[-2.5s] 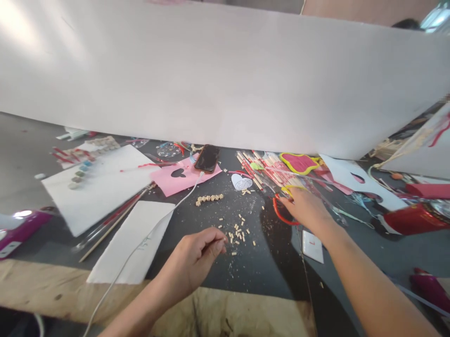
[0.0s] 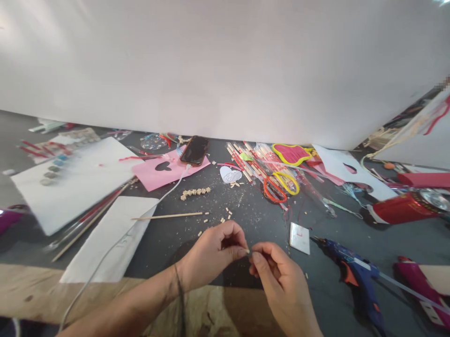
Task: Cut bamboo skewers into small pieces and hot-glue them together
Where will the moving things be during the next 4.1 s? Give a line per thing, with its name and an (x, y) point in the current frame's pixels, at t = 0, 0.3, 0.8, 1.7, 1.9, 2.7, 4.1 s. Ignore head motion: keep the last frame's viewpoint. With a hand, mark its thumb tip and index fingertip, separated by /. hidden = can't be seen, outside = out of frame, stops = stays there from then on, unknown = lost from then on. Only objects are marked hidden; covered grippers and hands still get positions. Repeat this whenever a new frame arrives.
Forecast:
blue hot glue gun: (353, 266) (353, 266) (353, 266) (361, 265) (364, 264) (287, 241) (272, 241)
left hand: (245, 250)/(243, 248) (235, 251)/(239, 255) (232, 245)/(245, 251) (221, 273)/(231, 283) (220, 273)/(228, 282) (221, 276)/(232, 288) (243, 280)/(254, 294)
right hand: (254, 254)/(248, 254) (249, 257)/(243, 259) (274, 256)/(272, 258) unknown

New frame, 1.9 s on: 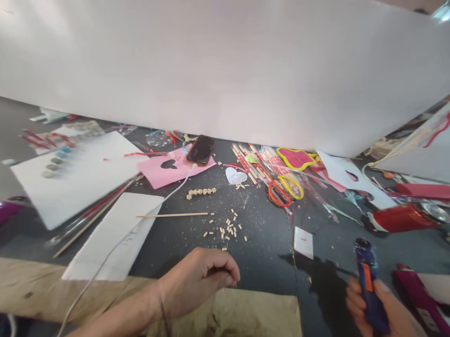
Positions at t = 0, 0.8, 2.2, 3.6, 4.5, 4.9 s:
blue hot glue gun: (367, 271) (294, 245) (280, 245) (285, 257) (267, 228) (265, 228)
left hand: (229, 275)/(237, 285) (230, 278)/(240, 291) (254, 283)/(263, 297) (241, 273)/(250, 284) (221, 214)/(222, 211) (222, 216)/(223, 214)
right hand: (359, 275)/(347, 273) (292, 260)/(282, 253) (285, 285)/(278, 246) (282, 271)/(278, 263) (265, 234)/(258, 236) (263, 233)/(256, 235)

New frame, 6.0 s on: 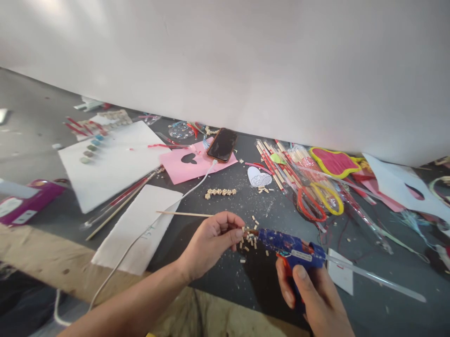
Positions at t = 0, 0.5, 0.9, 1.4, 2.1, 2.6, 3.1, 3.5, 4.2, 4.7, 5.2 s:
blue hot glue gun: (297, 253) (296, 253) (296, 253) (315, 251) (325, 249) (325, 249) (325, 249) (325, 249) (325, 249) (329, 252) (333, 256)
small bamboo piece: (244, 229) (244, 230) (244, 230) (243, 229) (245, 234) (245, 235) (251, 245) (251, 246) (252, 244) (242, 228) (256, 259)
left hand: (245, 229)/(243, 228) (244, 230)/(243, 229) (244, 230)/(243, 228) (244, 229)/(242, 228) (246, 235)/(244, 234) (248, 236)/(246, 235) (253, 245)/(251, 243) (253, 248)/(251, 246) (252, 244)/(251, 244) (243, 230)/(241, 228) (252, 260)/(260, 258)
right hand: (296, 261)/(283, 262) (296, 261)/(284, 263) (295, 262)/(285, 266) (320, 254)/(303, 253) (309, 262)/(308, 261) (265, 238)/(263, 243) (257, 247)/(254, 253) (256, 248)/(253, 254) (265, 243)/(259, 245) (321, 274)/(327, 268) (334, 272)/(334, 265)

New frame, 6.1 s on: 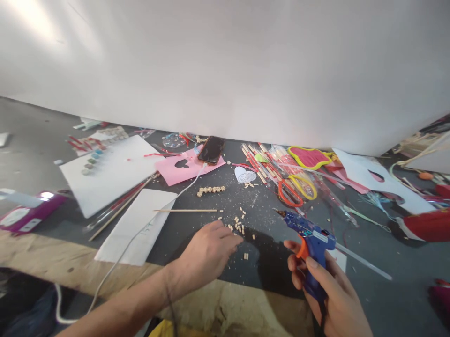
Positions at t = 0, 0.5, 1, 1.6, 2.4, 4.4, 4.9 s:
blue hot glue gun: (312, 241) (295, 243) (291, 244) (282, 250) (280, 251) (309, 236) (309, 236)
small bamboo piece: hidden hidden hidden (235, 224) (235, 226) (233, 238) (233, 243)
left hand: (232, 242)/(241, 244) (219, 225)/(222, 229) (225, 223)/(228, 229) (233, 224)/(234, 222) (236, 229)/(237, 224) (234, 238)/(235, 237) (234, 245)/(237, 242)
right hand: (304, 254)/(299, 245) (288, 259)/(284, 252) (284, 259)/(279, 253) (280, 266)/(272, 263) (280, 267)/(271, 271) unknown

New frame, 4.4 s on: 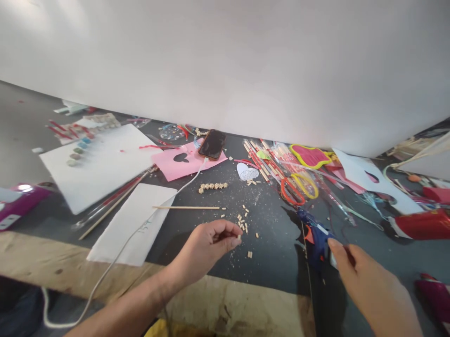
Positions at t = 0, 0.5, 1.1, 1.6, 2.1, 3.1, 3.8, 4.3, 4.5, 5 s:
small bamboo piece: (240, 238) (239, 242) (244, 247) (246, 251) hidden hidden hidden hidden hidden hidden
left hand: (241, 238)/(241, 236) (240, 245)/(243, 241) (245, 249)/(248, 246) (248, 253)/(251, 251) (247, 252)/(250, 249) (245, 259)/(251, 245) (241, 253)/(247, 256) (243, 257)/(246, 255) (244, 258)/(247, 251) (245, 255)/(243, 248)

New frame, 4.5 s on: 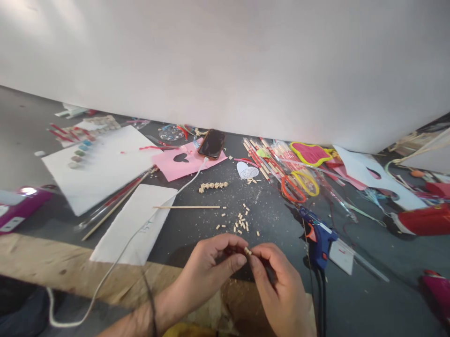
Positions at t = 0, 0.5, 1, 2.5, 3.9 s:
blue hot glue gun: (319, 234) (319, 234) (319, 234) (319, 234) (306, 249)
small bamboo piece: (247, 251) (242, 250) (232, 244) (225, 244) (231, 247)
left hand: (245, 256)/(248, 249) (245, 253)/(243, 247) (235, 243)/(234, 240) (227, 243)/(228, 237) (211, 227)/(219, 226)
right hand: (254, 257)/(249, 257) (258, 260)/(253, 247) (272, 253)/(266, 249) (263, 271)/(257, 251) (302, 271)/(297, 258)

